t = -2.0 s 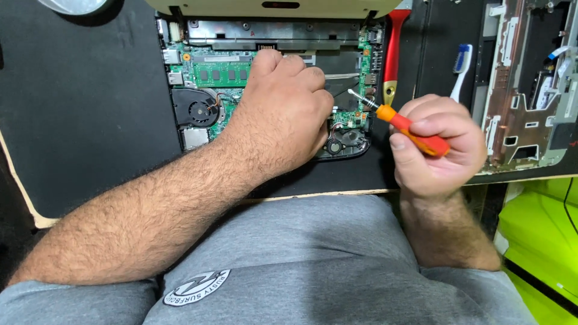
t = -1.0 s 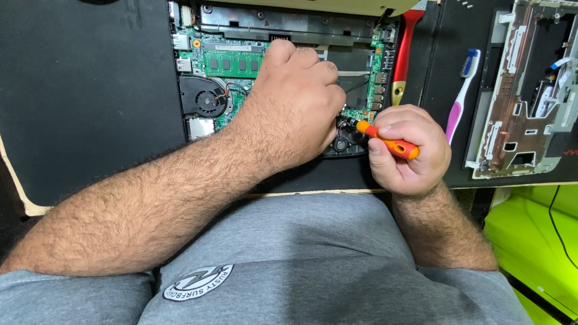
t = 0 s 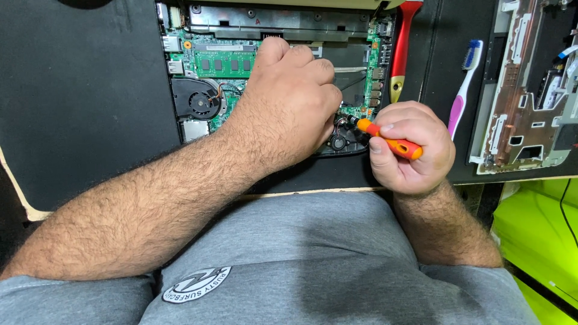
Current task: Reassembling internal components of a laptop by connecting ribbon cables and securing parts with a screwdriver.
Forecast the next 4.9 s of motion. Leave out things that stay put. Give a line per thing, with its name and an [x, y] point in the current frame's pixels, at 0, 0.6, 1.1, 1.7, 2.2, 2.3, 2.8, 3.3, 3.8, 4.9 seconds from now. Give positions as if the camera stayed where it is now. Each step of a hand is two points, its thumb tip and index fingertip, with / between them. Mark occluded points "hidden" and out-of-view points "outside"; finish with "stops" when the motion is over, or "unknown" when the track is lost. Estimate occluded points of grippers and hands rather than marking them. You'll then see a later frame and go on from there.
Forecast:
orange and red screwdriver: [380, 134] [377, 137] [373, 137] [374, 136] [373, 139] [372, 139] [372, 142] [368, 141] [416, 111] [349, 93]
left hand: [328, 110]/[320, 110] [323, 102]/[320, 111] [323, 104]/[320, 112] [321, 102]/[319, 112] [323, 101]/[319, 111] [325, 103]/[321, 110] [326, 104]/[321, 115] [326, 112]/[326, 119] [322, 113]/[329, 101] [307, 111]/[310, 99]
right hand: [373, 138]/[385, 129] [369, 141]/[380, 134] [365, 141]/[376, 134] [368, 139]/[380, 132] [365, 143]/[376, 136] [365, 143]/[376, 136] [364, 146]/[376, 139] [362, 144]/[371, 139] [397, 132]/[417, 110] [346, 115]/[340, 111]

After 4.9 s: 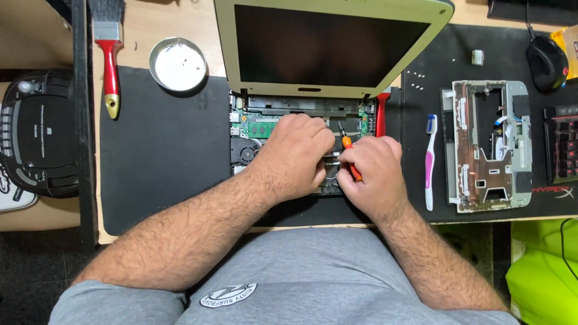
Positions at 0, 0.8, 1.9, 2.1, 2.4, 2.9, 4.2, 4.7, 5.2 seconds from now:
orange and red screwdriver: [348, 149] [424, 131] [396, 133] stops
left hand: [319, 161]/[321, 152] [266, 127]/[271, 124] [259, 91]/[255, 99] [263, 99]/[262, 106] [280, 134]/[283, 135] [276, 141]/[275, 147] [299, 161]/[287, 169] [297, 157]/[288, 169] [299, 154]/[290, 165]
right hand: [346, 165]/[342, 162] [409, 151]/[410, 131] [360, 168]/[354, 169] [353, 170]/[351, 168] [344, 167]/[343, 166] [309, 151]/[313, 152] [310, 169]/[308, 166] [311, 168]/[318, 170] [310, 168]/[312, 167]

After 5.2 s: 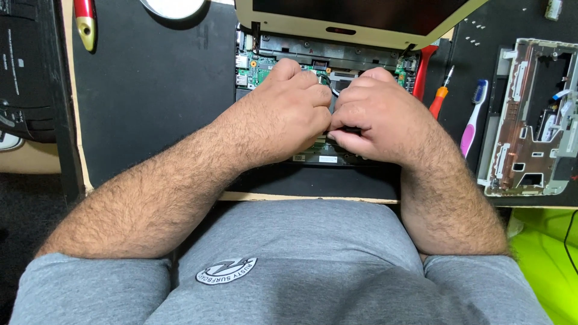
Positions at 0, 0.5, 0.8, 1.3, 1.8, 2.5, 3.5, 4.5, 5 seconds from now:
left hand: [321, 115]/[309, 128] [325, 116]/[310, 129] [324, 116]/[311, 130] [328, 117]/[313, 127] [318, 120]/[308, 126] [315, 122]/[309, 118] [309, 125]/[309, 137] [320, 131]/[314, 137] [320, 123]/[315, 135]
right hand: [331, 133]/[334, 132] [330, 133]/[335, 133] [330, 133]/[336, 132] [336, 134]/[342, 135] [327, 140]/[333, 141] [325, 141]/[330, 141] [332, 137]/[337, 140] [432, 79]/[439, 83] [350, 125]/[349, 126]

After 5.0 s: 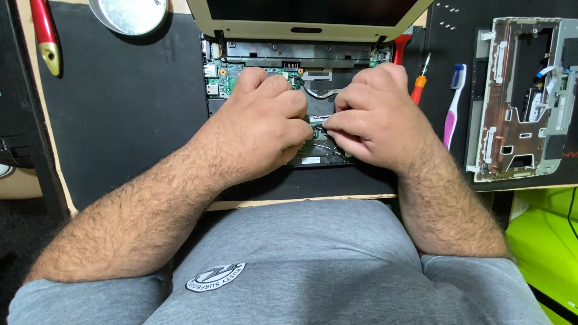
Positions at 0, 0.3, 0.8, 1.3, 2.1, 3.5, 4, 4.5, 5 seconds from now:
left hand: [296, 125]/[291, 138] [303, 133]/[294, 134] [300, 128]/[295, 133] [298, 128]/[293, 140] [293, 108]/[293, 106] outside [252, 104]/[273, 97] [260, 111]/[262, 109] [264, 110]/[263, 111]
right hand: [326, 124]/[326, 125] [328, 122]/[325, 124] [325, 121]/[323, 120] [397, 80]/[398, 78] [367, 137]/[365, 133] [330, 169]/[333, 152] [339, 163]/[343, 152] [343, 163]/[344, 150] [343, 165]/[346, 156]

